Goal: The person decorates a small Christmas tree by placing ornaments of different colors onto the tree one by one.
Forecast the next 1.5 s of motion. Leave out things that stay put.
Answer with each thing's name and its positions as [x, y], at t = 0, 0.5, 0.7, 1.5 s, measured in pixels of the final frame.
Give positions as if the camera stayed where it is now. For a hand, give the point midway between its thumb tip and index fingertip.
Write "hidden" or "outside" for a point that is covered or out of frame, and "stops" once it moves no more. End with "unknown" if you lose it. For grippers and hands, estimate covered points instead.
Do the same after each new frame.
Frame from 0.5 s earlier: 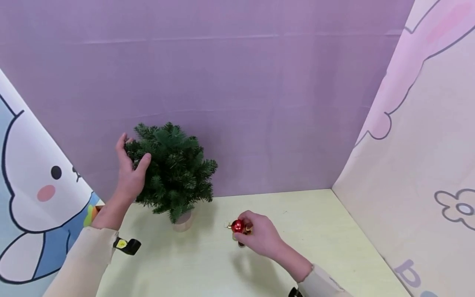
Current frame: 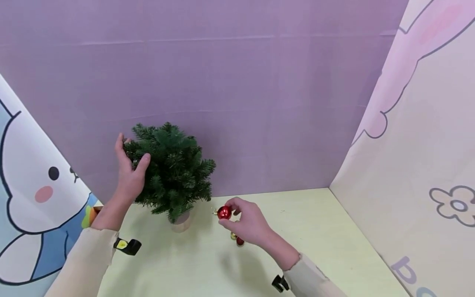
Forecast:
shiny red ball ornament: [224, 214] [215, 194] [213, 184] [197, 169]
right hand: [220, 216] [210, 198] [206, 188] [191, 170]

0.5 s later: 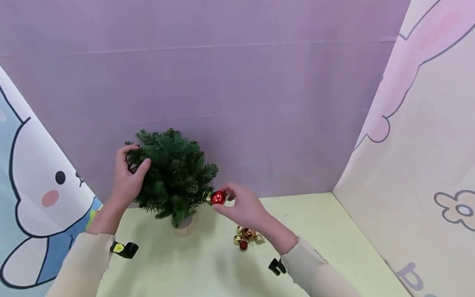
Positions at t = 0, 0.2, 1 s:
shiny red ball ornament: [217, 198] [216, 188] [200, 174]
right hand: [213, 202] [209, 193] [195, 175]

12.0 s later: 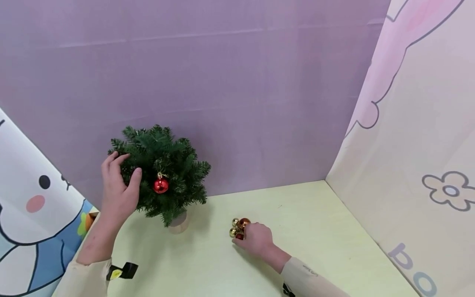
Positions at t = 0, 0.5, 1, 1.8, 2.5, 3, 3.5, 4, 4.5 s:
small dark red ball ornament: [240, 236] [243, 236] [245, 235] [244, 238] [243, 241] [237, 236] [235, 214] [228, 196] [226, 179]
right hand: [240, 244] [243, 242] [246, 240] [244, 243] [242, 243] [236, 238] [235, 215] [227, 199] [218, 185]

